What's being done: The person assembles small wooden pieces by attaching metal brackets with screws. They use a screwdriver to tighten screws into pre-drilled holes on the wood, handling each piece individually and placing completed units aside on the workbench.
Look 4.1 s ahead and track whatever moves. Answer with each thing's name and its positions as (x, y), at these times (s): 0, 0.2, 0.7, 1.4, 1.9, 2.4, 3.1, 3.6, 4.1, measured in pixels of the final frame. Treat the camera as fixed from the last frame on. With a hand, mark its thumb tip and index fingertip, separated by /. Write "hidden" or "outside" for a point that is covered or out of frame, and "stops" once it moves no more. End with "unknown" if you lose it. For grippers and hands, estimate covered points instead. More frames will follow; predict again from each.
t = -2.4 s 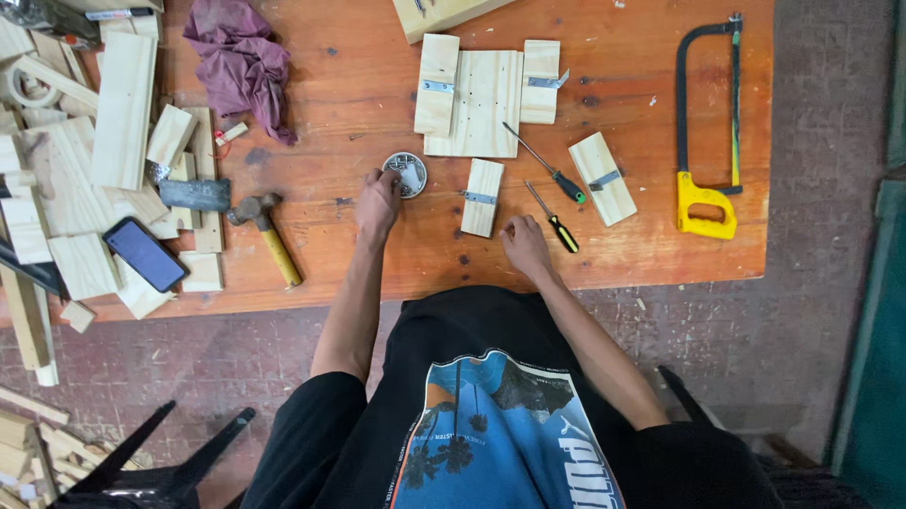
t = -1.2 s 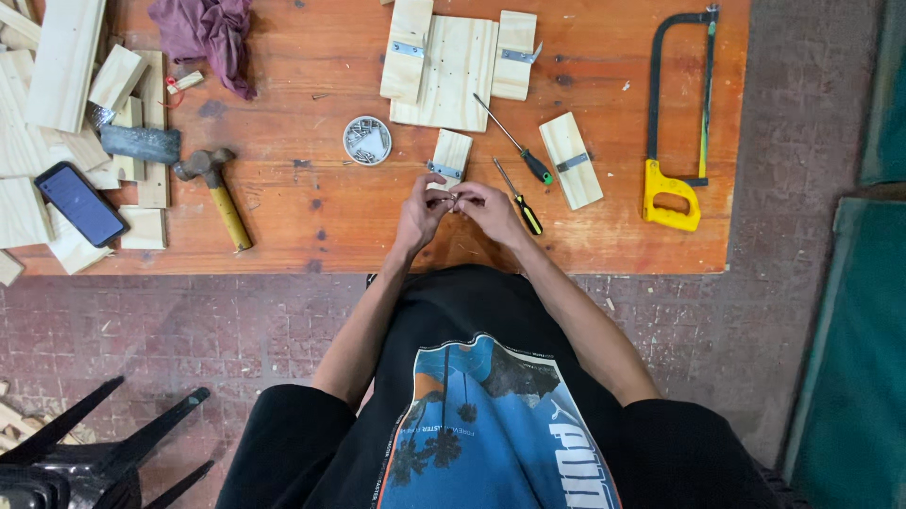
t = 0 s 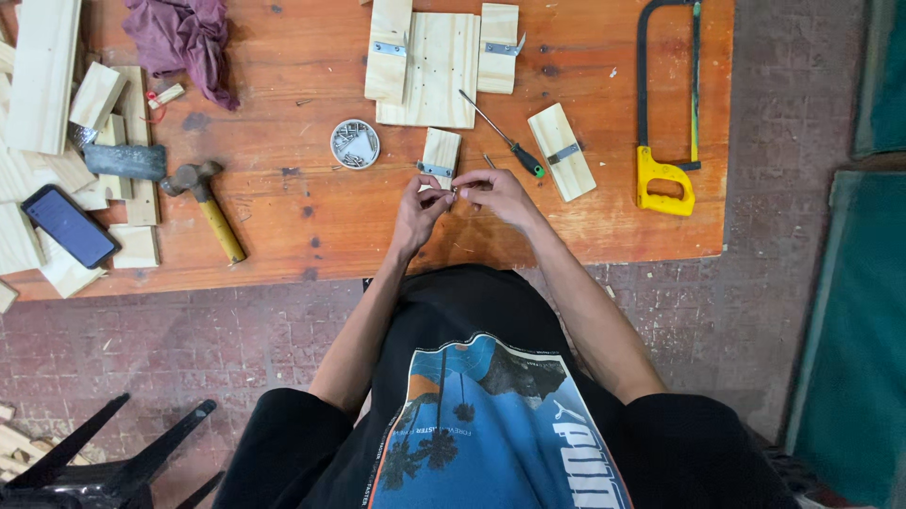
yellow and black screwdriver: (490, 161) (490, 161) (490, 161) (490, 161) (490, 161) (490, 161) (490, 161) (490, 191) (426, 139)
small metal screw: (453, 191) (454, 190) (447, 190) (426, 169) (427, 169) (425, 169) hidden hidden hidden
left hand: (453, 199)/(441, 186) (453, 196)/(441, 187) (448, 195)/(433, 189) (425, 183)/(421, 169) (424, 182)/(422, 172) (423, 183)/(422, 172) (426, 183)/(425, 170) (424, 183)/(417, 164) (433, 145)/(435, 131)
right hand: (461, 195)/(455, 182) (459, 193)/(453, 182) (450, 190)/(445, 180) (432, 174)/(429, 171) (435, 170)/(433, 170) (433, 172)/(431, 172) (427, 174)/(440, 165) (507, 216)/(524, 194) (470, 160)/(476, 137)

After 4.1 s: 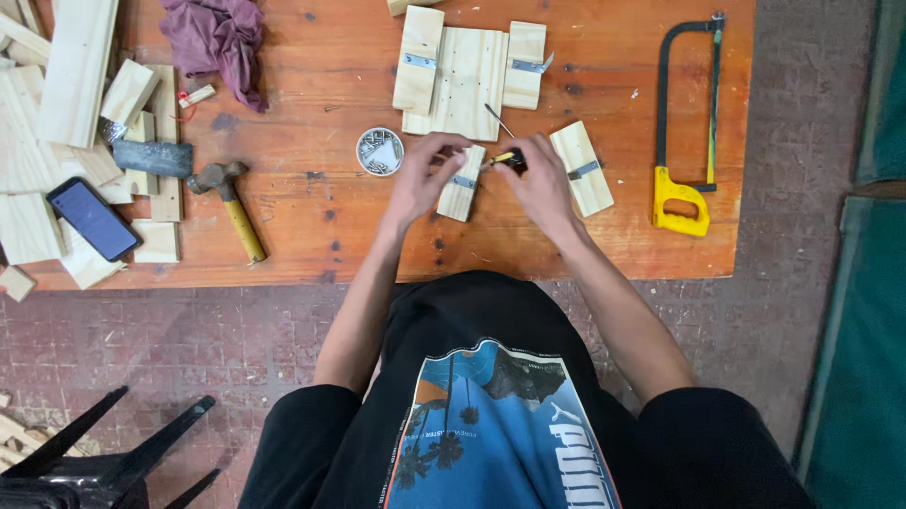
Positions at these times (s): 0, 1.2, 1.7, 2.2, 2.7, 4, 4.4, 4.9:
yellow and black screwdriver: (507, 158) (496, 164) (499, 172) (498, 180) (489, 178) (495, 181) (492, 175) (486, 167)
left hand: (464, 155)/(466, 141) (486, 165)/(483, 150) (487, 167)/(482, 153) (482, 163)/(476, 152) (475, 159)/(477, 149) (477, 160)/(481, 158) (483, 163)/(476, 153) (477, 157)/(475, 151)
right hand: (497, 171)/(505, 149) (471, 168)/(474, 153) (470, 168)/(473, 155) (468, 162)/(472, 158) (462, 163)/(470, 157) (461, 174)/(465, 157) stops

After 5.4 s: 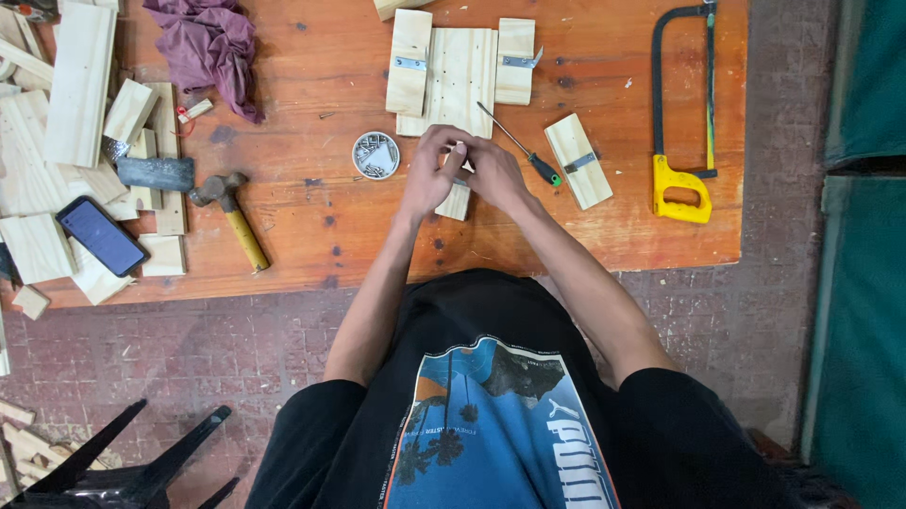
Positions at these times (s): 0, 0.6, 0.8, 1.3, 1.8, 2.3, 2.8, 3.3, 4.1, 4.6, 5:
yellow and black screwdriver: (462, 158) (459, 152) (457, 152) (461, 158) (460, 153) (449, 171) (463, 174) (483, 184) stops
left hand: (465, 148)/(472, 146) (473, 151)/(475, 149) (476, 155)/(465, 145) (463, 153)/(469, 140) (459, 157)/(439, 113) (442, 194)/(432, 174) (451, 205)/(441, 171) stops
right hand: (454, 174)/(463, 156) (455, 170)/(457, 156) (460, 163)/(455, 153) (450, 173)/(457, 162) (459, 175)/(463, 148) (469, 177)/(462, 176) (474, 184)/(478, 180) (466, 180)/(480, 193) (482, 189)/(492, 195) (474, 188)/(483, 195) (486, 198)/(489, 204)

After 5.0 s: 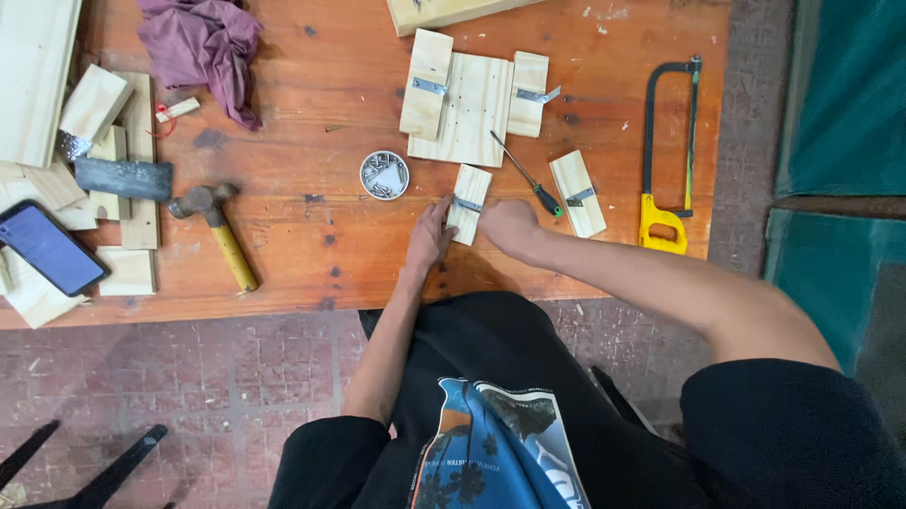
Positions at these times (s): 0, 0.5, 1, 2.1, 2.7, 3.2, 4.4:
yellow and black screwdriver: (484, 211) (501, 221) (475, 214) (487, 214) (497, 207) (492, 205) (486, 203)
left hand: (458, 230)/(451, 195) (457, 226)/(452, 189) (457, 229)/(453, 193) (454, 229)/(450, 191) (459, 234)/(451, 209) (458, 221)/(471, 179) (457, 222)/(474, 180)
right hand: (492, 227)/(495, 232) (491, 210)/(495, 228) (476, 219)/(482, 227) (483, 214)/(487, 228) (507, 209)/(510, 216) (504, 207)/(508, 216) (487, 203)/(496, 209)

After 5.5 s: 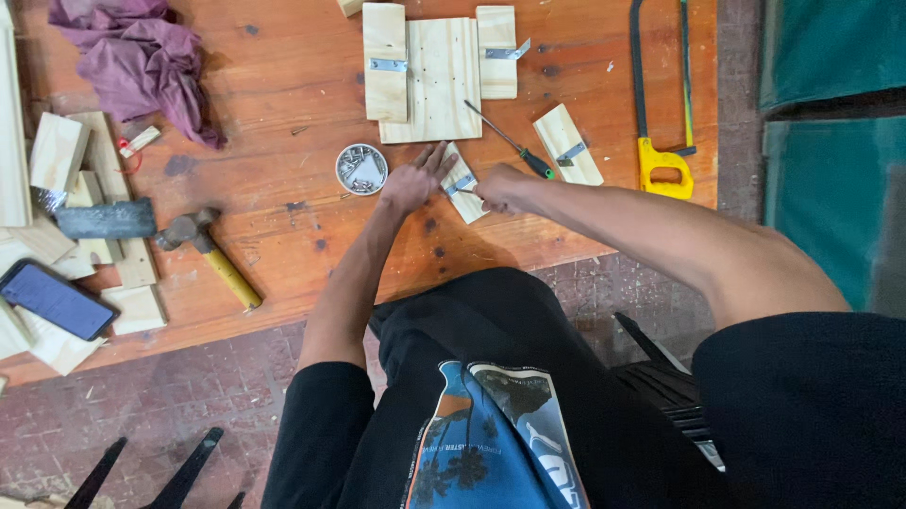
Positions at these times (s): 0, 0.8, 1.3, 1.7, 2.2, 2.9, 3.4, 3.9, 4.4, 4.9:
yellow and black screwdriver: (481, 195) (484, 192) (482, 180) (483, 183) (490, 186) (482, 187) (488, 184) (480, 184) (494, 188) (527, 195)
left hand: (434, 185)/(454, 156) (443, 197)/(453, 158) (449, 198)/(456, 156) (449, 197)/(455, 156) (449, 197)/(456, 157) (450, 198)/(456, 157) (449, 196)/(455, 157) (448, 196)/(455, 157) (446, 198)/(455, 155) (464, 193)/(457, 189)
right hand: (478, 195)/(486, 205) (482, 194)/(495, 200) (470, 187)/(496, 189) (498, 185)/(503, 190) (496, 190)/(503, 180) (491, 192)/(497, 201) (489, 192)/(502, 201) (495, 189)/(502, 197) (494, 191)/(517, 206) (526, 210)/(537, 199)

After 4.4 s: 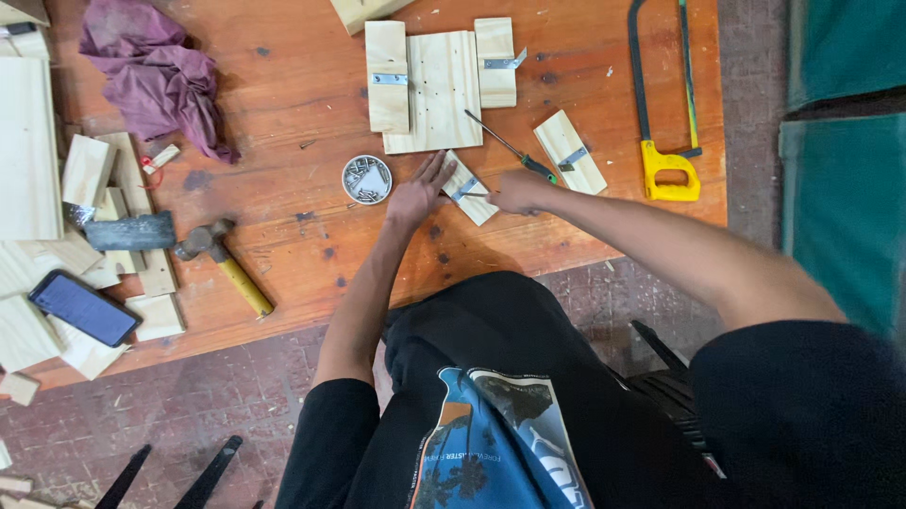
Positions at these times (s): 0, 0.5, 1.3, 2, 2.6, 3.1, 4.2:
small wooden block with metal bracket: (466, 188) (463, 189) (456, 199) (455, 197) (533, 99) (531, 116) (537, 121)
yellow and black screwdriver: (491, 195) (526, 201) stops
left hand: (448, 206)/(455, 163) (465, 201)/(459, 197) (454, 214)/(449, 196) (436, 222)/(436, 209) (458, 205)/(459, 200) (455, 193)/(456, 188) (423, 135)/(374, 110)
right hand: (492, 198)/(515, 212) (526, 216)/(537, 205) (489, 229)/(500, 211) (459, 224)/(478, 187) (538, 139)/(558, 96) (538, 147)/(557, 108) (463, 146)/(478, 130)

